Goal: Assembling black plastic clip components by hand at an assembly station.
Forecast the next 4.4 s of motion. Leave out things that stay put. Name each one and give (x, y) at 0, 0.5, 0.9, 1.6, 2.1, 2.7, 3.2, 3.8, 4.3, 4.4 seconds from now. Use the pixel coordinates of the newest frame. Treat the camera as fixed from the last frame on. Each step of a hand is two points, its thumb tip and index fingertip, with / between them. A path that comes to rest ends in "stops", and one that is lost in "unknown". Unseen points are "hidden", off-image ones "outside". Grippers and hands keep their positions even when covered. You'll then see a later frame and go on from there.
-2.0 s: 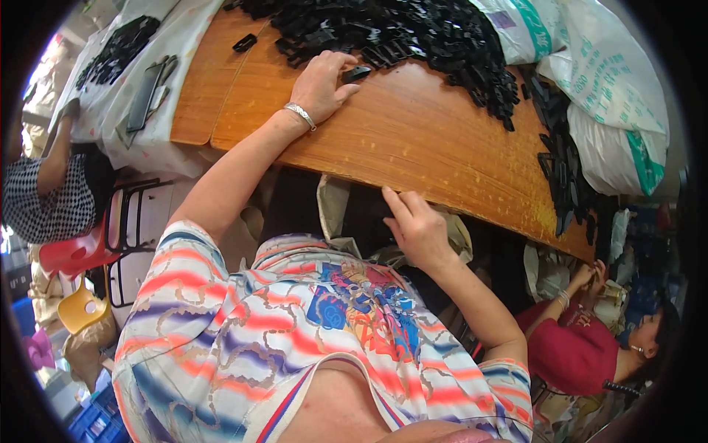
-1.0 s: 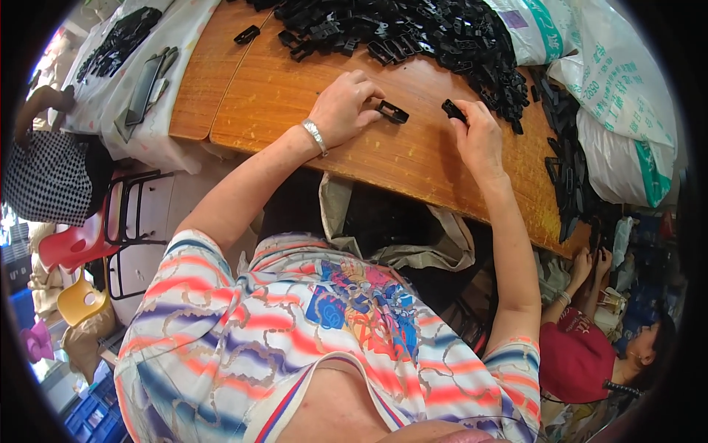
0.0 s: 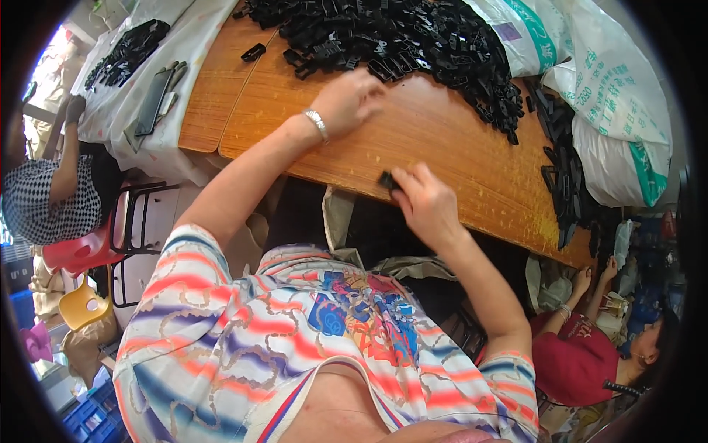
black plastic clip frame: hidden (386, 96) (385, 118) (377, 112) (371, 110) hidden hidden hidden hidden hidden
black plastic clip lever: hidden hidden (461, 127) (404, 117) (377, 113) hidden hidden hidden hidden hidden
black plastic clip frame: hidden hidden hidden hidden hidden hidden (404, 112) (396, 113) (389, 221) hidden
black plastic clip lever: hidden hidden hidden hidden hidden hidden (465, 105) (401, 115) (393, 223) hidden
left hand: (379, 107)/(383, 93) (392, 104)/(383, 91) (386, 121)/(386, 109) (372, 120)/(395, 83) (367, 114)/(366, 100) (405, 81)/(395, 67) (392, 112)/(394, 100) (390, 114)/(392, 102) (415, 84)/(429, 71) (417, 86)/(428, 73)
right hand: (399, 193)/(397, 173) (474, 128)/(479, 117) (459, 133)/(466, 122) (405, 124)/(405, 109) (388, 120)/(380, 106) (419, 201)/(424, 188) (459, 107)/(468, 100) (408, 121)/(405, 105) (398, 230)/(401, 214) (402, 227)/(407, 212)

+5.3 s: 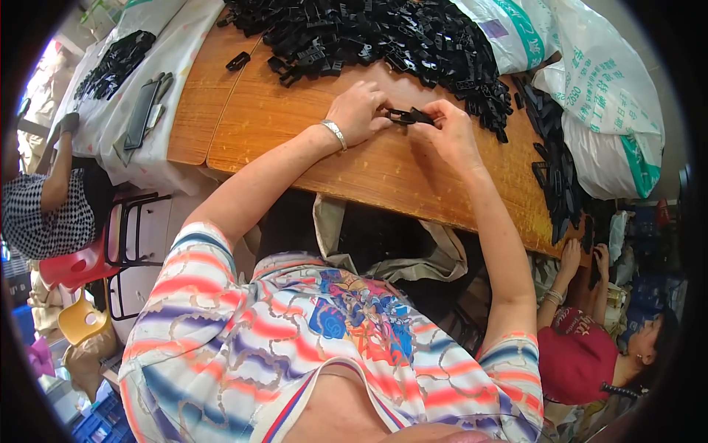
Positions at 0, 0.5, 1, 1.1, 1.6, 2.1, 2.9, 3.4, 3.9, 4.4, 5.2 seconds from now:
black plastic clip frame: (399, 105) (394, 116) (397, 120) (396, 118) (397, 118) (395, 118) (394, 117) (395, 118) (398, 118) (404, 140) hidden
black plastic clip lever: (421, 116) (408, 116) (411, 124) (410, 118) (411, 116) (411, 117) (409, 114) (408, 118) (411, 120) (414, 142) hidden
right hand: (416, 125)/(424, 111) (402, 123)/(410, 107) (402, 133)/(411, 116) (402, 131)/(413, 114) (403, 130)/(414, 111) (405, 127)/(411, 113) (403, 124)/(411, 111) (405, 125)/(410, 112) (407, 127)/(412, 115) (411, 148)/(411, 135) (443, 111)/(439, 104)

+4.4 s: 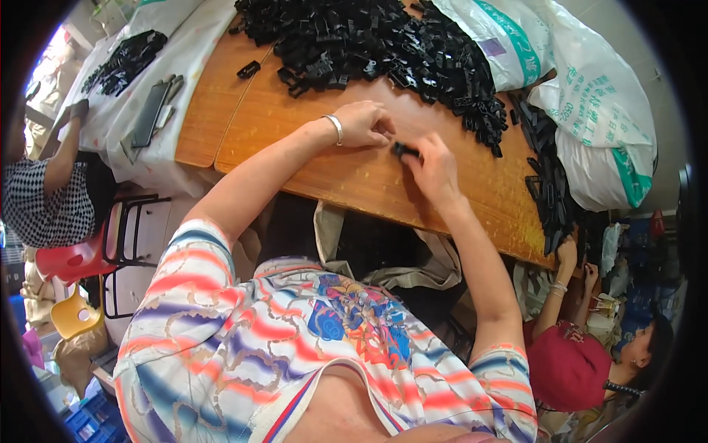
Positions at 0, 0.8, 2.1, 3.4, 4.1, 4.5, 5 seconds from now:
black plastic clip frame: hidden (397, 115) (388, 148) (386, 145) (386, 198) hidden hidden
black plastic clip lever: hidden hidden (409, 145) (390, 148) (392, 201) hidden hidden
black plastic clip frame: hidden hidden hidden hidden hidden (357, 96) (379, 155)
left hand: (382, 137)/(385, 128) (390, 116)/(398, 103) (381, 151)/(381, 137) (391, 136)/(379, 132) (371, 122)/(362, 104) (361, 106)/(359, 95) (369, 159)/(376, 141)
right hand: (408, 158)/(408, 145) (439, 122)/(436, 116) (409, 153)/(413, 139) (399, 156)/(395, 133) (395, 209)/(396, 190) (426, 193)/(428, 188) (456, 122)/(467, 120)

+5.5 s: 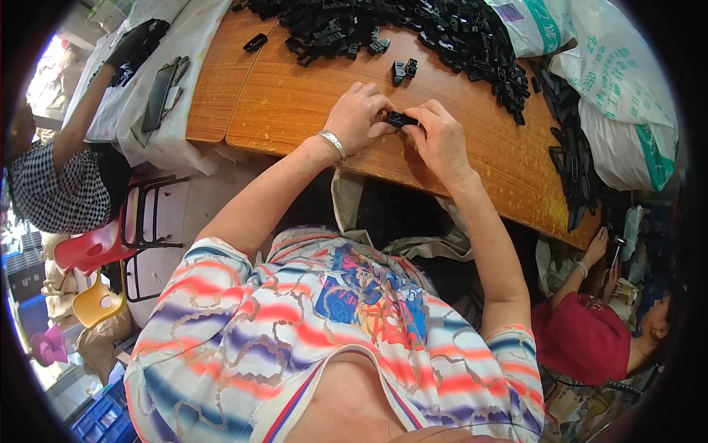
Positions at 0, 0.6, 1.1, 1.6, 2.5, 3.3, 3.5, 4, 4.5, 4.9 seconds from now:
black plastic clip frame: (397, 73) (397, 73) (392, 77) (391, 103) (377, 98) hidden hidden hidden hidden hidden
black plastic clip lever: (412, 68) (412, 68) (412, 68) (413, 65) (384, 101) hidden hidden hidden hidden hidden
black plastic clip frame: hidden hidden hidden hidden hidden (399, 78) (398, 96) (398, 102) (392, 98) (390, 98)
black plastic clip lever: hidden hidden hidden hidden hidden hidden (446, 54) (427, 78) (406, 98) (396, 101)
left hand: (389, 127)/(388, 112) (391, 126)/(392, 112) (387, 69)/(399, 64) (387, 97)/(387, 89) (377, 106)/(375, 93) (390, 80)/(388, 68) (393, 102)/(386, 87) (386, 104)/(385, 89) stops
right hand: (408, 125)/(409, 112) (407, 134)/(405, 115) (409, 215)/(413, 199) (404, 65)/(421, 57) (395, 109)/(386, 95) (440, 121)/(438, 116) (447, 58)/(448, 53) (420, 89)/(437, 81) (404, 103)/(408, 92) (404, 108)/(399, 95)

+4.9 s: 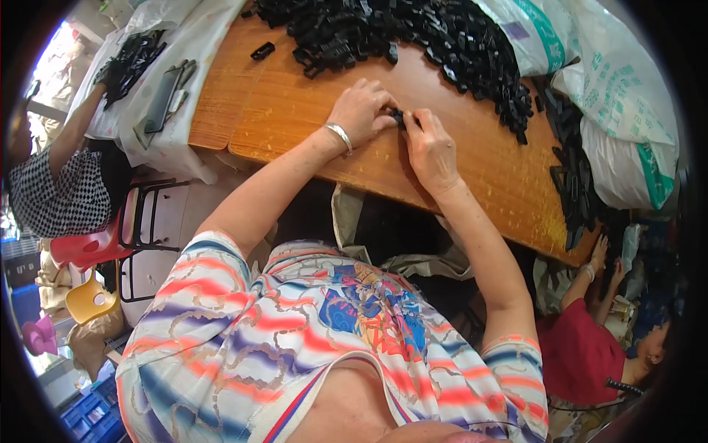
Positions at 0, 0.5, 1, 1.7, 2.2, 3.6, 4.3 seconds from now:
black plastic clip frame: (396, 116) (401, 218) hidden hidden hidden hidden hidden
black plastic clip lever: (402, 120) (406, 221) hidden hidden hidden hidden hidden
black plastic clip frame: hidden hidden (382, 93) (401, 129) (411, 142) (408, 154) (398, 211)
black plastic clip lever: hidden hidden hidden (448, 74) (453, 147) (413, 159) (403, 214)
left hand: (389, 117)/(389, 106) (336, 76)/(331, 42) (377, 109)/(379, 76) (400, 151)/(399, 136) (402, 138)/(413, 129) (402, 159)/(403, 143) (397, 120)/(407, 104)
right hand: (410, 127)/(405, 114) (411, 227)/(411, 215) (401, 228)/(400, 220) (444, 80)/(452, 73) (450, 154)/(463, 148) (419, 168)/(421, 153) (410, 225)/(410, 207)

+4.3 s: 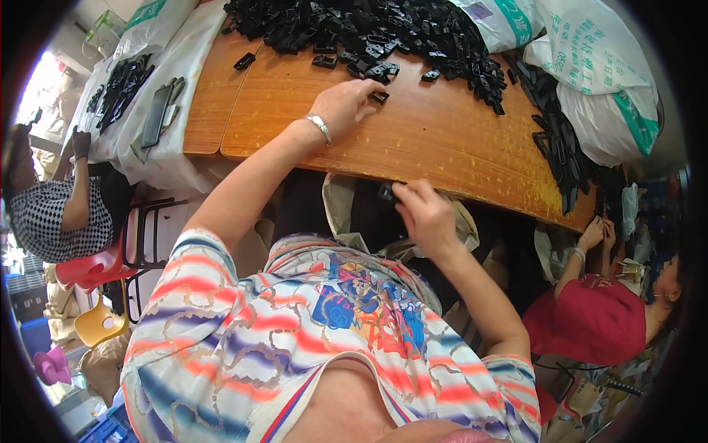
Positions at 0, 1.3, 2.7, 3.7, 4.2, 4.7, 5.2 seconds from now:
black plastic clip frame: (377, 96) (385, 124) (380, 125) hidden hidden hidden hidden
black plastic clip lever: (430, 75) (414, 104) (391, 124) hidden hidden hidden hidden
black plastic clip frame: hidden hidden hidden (371, 77) (379, 123) (388, 127) (381, 125)
black plastic clip lever: hidden hidden hidden hidden (480, 112) (417, 128) (388, 127)
left hand: (373, 107)/(380, 91) (371, 131)/(373, 115) (373, 130)/(372, 116) (372, 83)/(368, 73) (375, 142)/(377, 125) (375, 128)/(386, 115) (378, 133)/(378, 117)
right hand: (400, 205)/(397, 186) (416, 95)/(421, 91) (396, 132)/(392, 119) (438, 166)/(439, 160) (475, 114)/(484, 111) (416, 137)/(422, 127) (393, 134)/(392, 118)

